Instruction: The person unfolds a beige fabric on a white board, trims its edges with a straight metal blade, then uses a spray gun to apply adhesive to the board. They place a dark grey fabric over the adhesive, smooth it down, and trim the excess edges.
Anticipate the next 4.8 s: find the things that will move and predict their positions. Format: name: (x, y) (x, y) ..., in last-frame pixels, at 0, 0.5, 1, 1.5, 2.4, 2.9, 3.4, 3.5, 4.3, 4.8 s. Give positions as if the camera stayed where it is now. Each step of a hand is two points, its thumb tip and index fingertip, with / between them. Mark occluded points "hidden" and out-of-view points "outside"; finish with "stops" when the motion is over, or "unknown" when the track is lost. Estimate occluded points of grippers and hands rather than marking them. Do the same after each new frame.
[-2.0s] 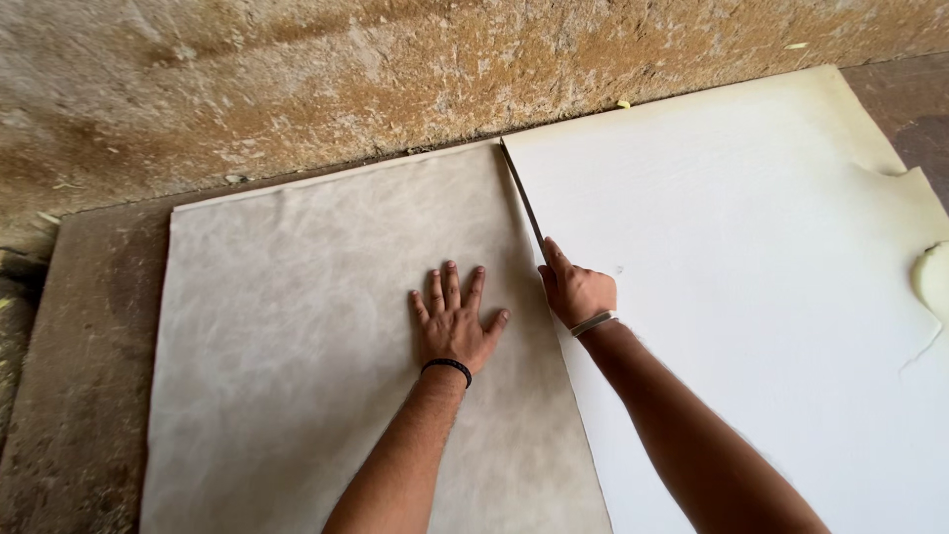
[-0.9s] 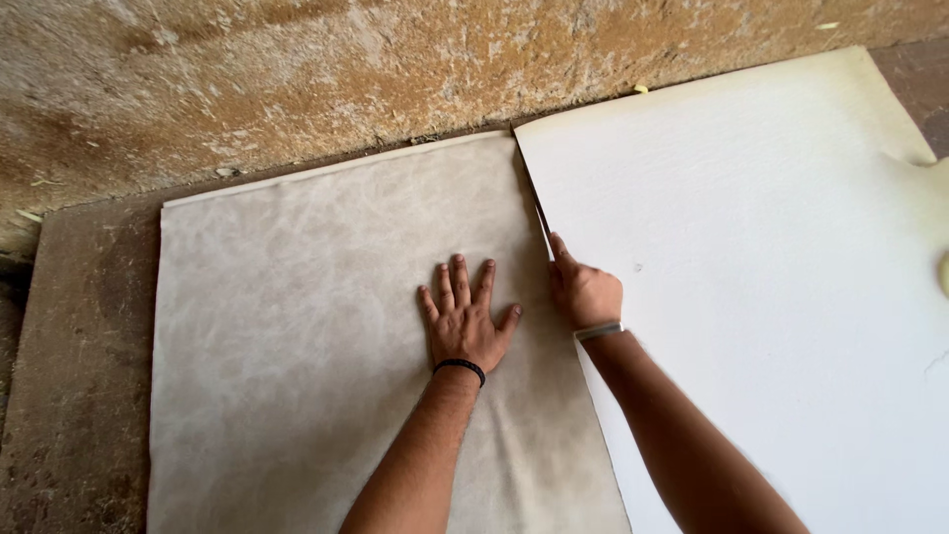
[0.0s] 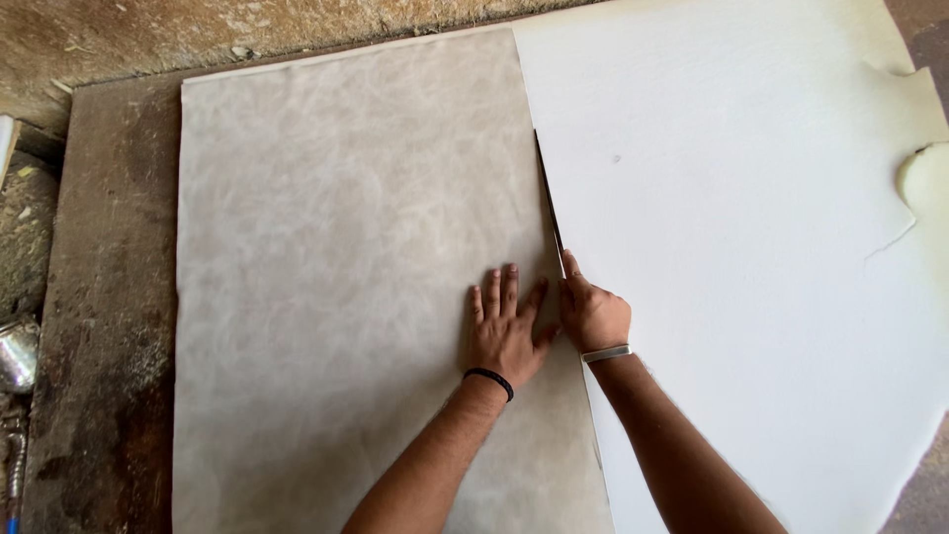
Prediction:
long straight metal blade: (549, 200) (590, 356) (626, 512) outside (943, 358) outside outside (856, 255) (537, 112) (540, 121)
beige fabric with dark grey backing: (363, 282) (363, 282) (363, 282) (363, 282) (363, 282) (349, 295) (354, 312) stops
large white foam sheet with ragged edge: (741, 223) (741, 223) (741, 223) (741, 223) (714, 297) (853, 283) (751, 249) stops
left hand: (555, 329)/(538, 275) (575, 468)/(568, 408) outside/(611, 533) outside/(615, 533) (616, 474)/(585, 421) (623, 470)/(590, 414) (561, 424)/(524, 381) (524, 381)/(485, 342) (526, 116)/(511, 83) (531, 114)/(517, 82)
right hand: (566, 285)/(567, 252) (604, 448)/(607, 416) outside outside (901, 415)/(897, 416) outside (909, 359)/(903, 358) (821, 354)/(813, 344) (554, 185)/(556, 156) (560, 205)/(559, 176)

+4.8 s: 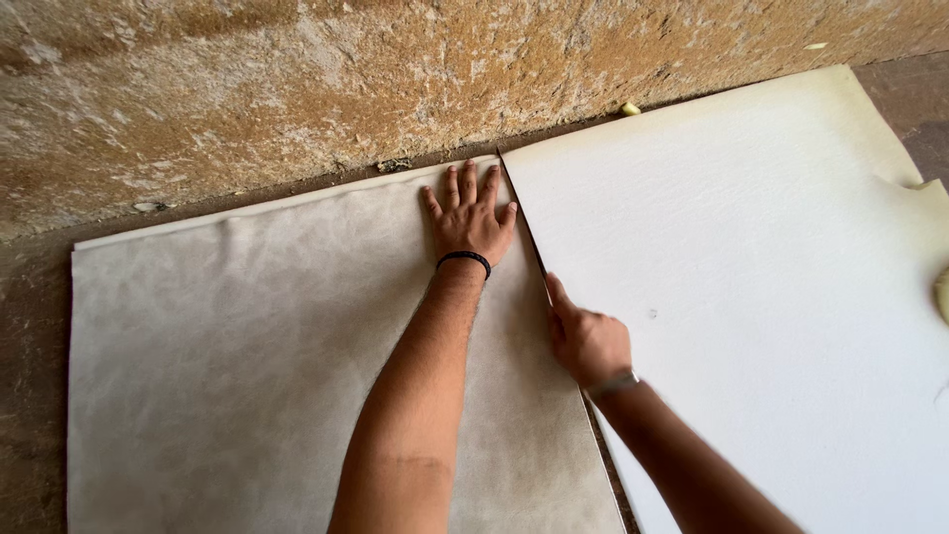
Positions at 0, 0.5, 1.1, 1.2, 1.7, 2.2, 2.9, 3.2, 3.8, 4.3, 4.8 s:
long straight metal blade: (523, 220) (556, 263) (947, 365) outside outside (906, 346) (698, 524) (600, 452) (832, 368) outside outside
beige fabric with dark grey backing: (319, 408) (319, 408) (319, 408) (319, 408) (319, 408) (304, 417) outside outside outside outside (365, 499)
large white foam sheet with ragged edge: (764, 326) (764, 326) (745, 362) (731, 360) (931, 400) (872, 403) stops
left hand: (511, 205)/(491, 166) (526, 254)/(490, 210) (668, 522)/(613, 468) outside/(634, 506) outside/(752, 529) outside outside outside unknown
right hand: (555, 319)/(551, 283) (615, 359)/(612, 323) outside outside outside (900, 456)/(905, 425) outside outside/(574, 511) (596, 480)/(626, 490) outside outside

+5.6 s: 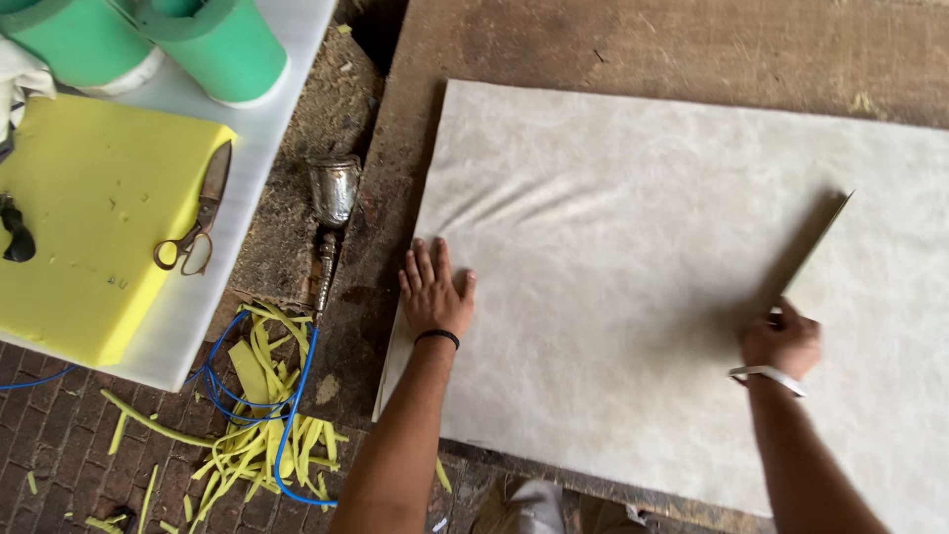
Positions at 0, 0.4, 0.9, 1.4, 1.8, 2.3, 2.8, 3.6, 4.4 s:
long straight metal blade: (813, 249) (456, 172) (672, 173) (474, 162) (708, 233) outside outside outside outside
left hand: (473, 272)/(438, 236) (506, 348)/(474, 312) (437, 359)/(401, 328) (431, 387)/(391, 358) (553, 348)/(526, 301) (805, 290)/(793, 237) outside outside outside
right hand: (759, 317)/(766, 297) (453, 248)/(455, 243) (648, 274)/(653, 248) (487, 227)/(484, 214) (724, 307)/(730, 295) outside outside outside outside

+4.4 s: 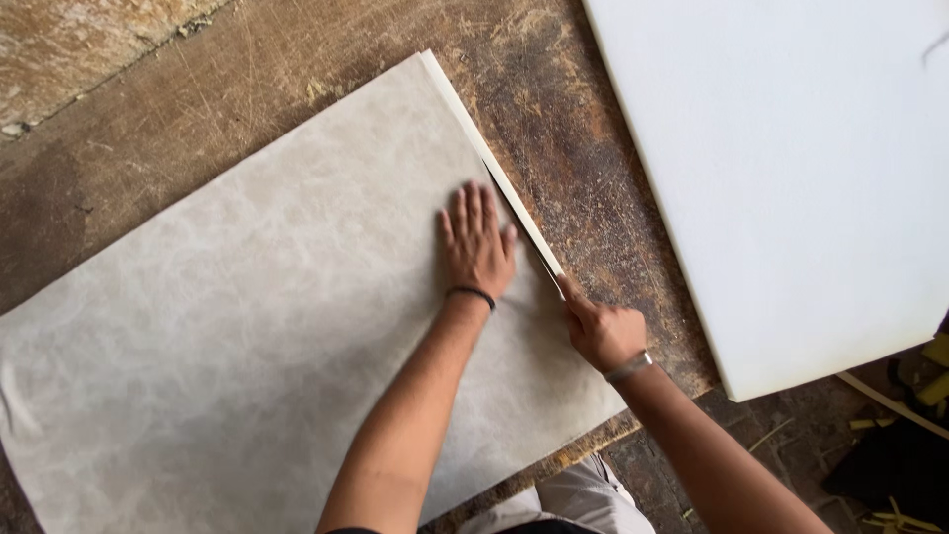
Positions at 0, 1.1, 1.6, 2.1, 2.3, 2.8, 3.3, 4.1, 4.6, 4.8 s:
long straight metal blade: (523, 225) (570, 322) (574, 275) (545, 117) (541, 108) (658, 23) (384, 28) outside (381, 13) (370, 47)
thin white foam strip: (507, 190) (507, 190) (515, 178) (539, 60) (545, 42) outside outside outside outside outside
left hand: (512, 226)/(485, 186) (604, 390)/(573, 332) (579, 382)/(555, 322) (463, 260)/(424, 218) (442, 202)/(400, 162) (424, 127)/(384, 87) (420, 115)/(379, 76) (415, 110)/(375, 75) stops
right hand: (568, 306)/(560, 280) (628, 431)/(623, 405) (619, 357)/(615, 327) (571, 192)/(571, 171) (565, 180)/(569, 158) (603, 109)/(626, 90) (450, 72)/(451, 39) outside (442, 38)/(447, 20) (441, 44)/(441, 15)

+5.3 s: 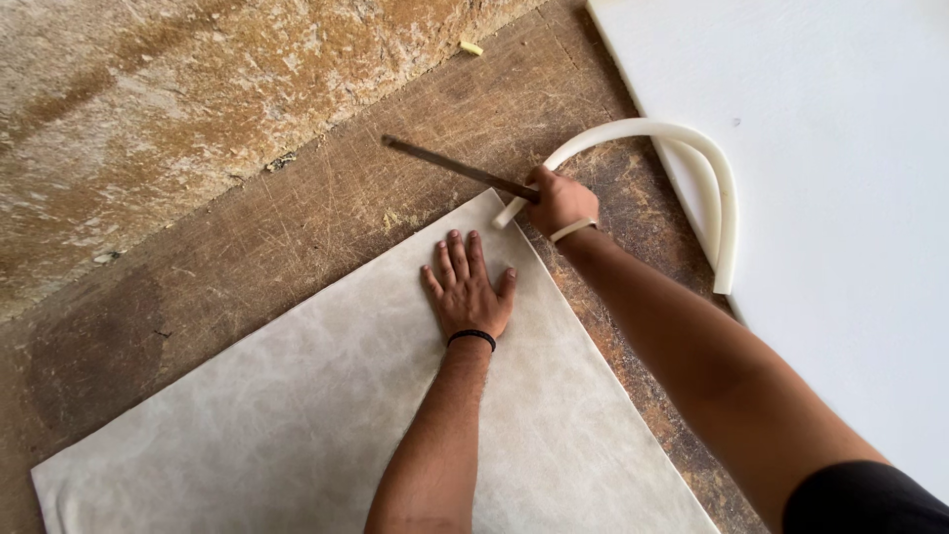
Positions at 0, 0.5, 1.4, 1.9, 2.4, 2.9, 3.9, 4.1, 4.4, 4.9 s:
long straight metal blade: (458, 168) (899, 253) outside (527, 403) (542, 415) (542, 415) hidden hidden hidden hidden
beige fabric with dark grey backing: (378, 452) (378, 452) (378, 452) (378, 452) (415, 455) (431, 452) (539, 353) stops
thin white foam strip: (652, 128) (817, 173) outside hidden hidden hidden hidden hidden hidden hidden
left hand: (510, 270)/(470, 233) (497, 275)/(459, 238) (564, 487)/(548, 437) outside outside outside outside outside outside outside
right hand: (530, 197)/(533, 189) (879, 367)/(889, 344) outside (541, 519)/(545, 485) outside outside (551, 525)/(542, 518) outside outside outside

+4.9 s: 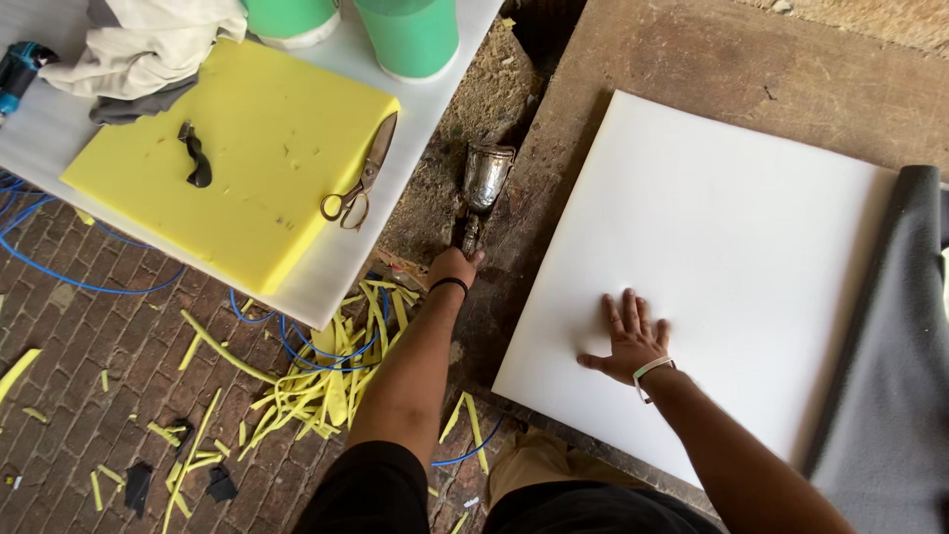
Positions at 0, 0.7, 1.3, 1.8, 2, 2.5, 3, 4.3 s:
metal spray gun: (479, 200) (477, 173) (760, 230) outside outside outside (862, 123) (902, 454)
blue air hose: (452, 457) (439, 436) (653, 379) (772, 495) (794, 485) (754, 434) (711, 431) (748, 527)
left hand: (482, 252)/(463, 272) (464, 256)/(450, 258) (648, 390)/(641, 333) (686, 504)/(660, 508) (715, 509)/(689, 511) (648, 474)/(630, 484) (615, 486)/(594, 495) (739, 528)/(702, 496)
right hand: (579, 361)/(607, 297) (581, 358)/(614, 294) (684, 277)/(705, 249) (927, 298)/(918, 299) outside/(945, 280) (899, 186)/(899, 191) (795, 177)/(796, 178) (893, 493)/(859, 437)

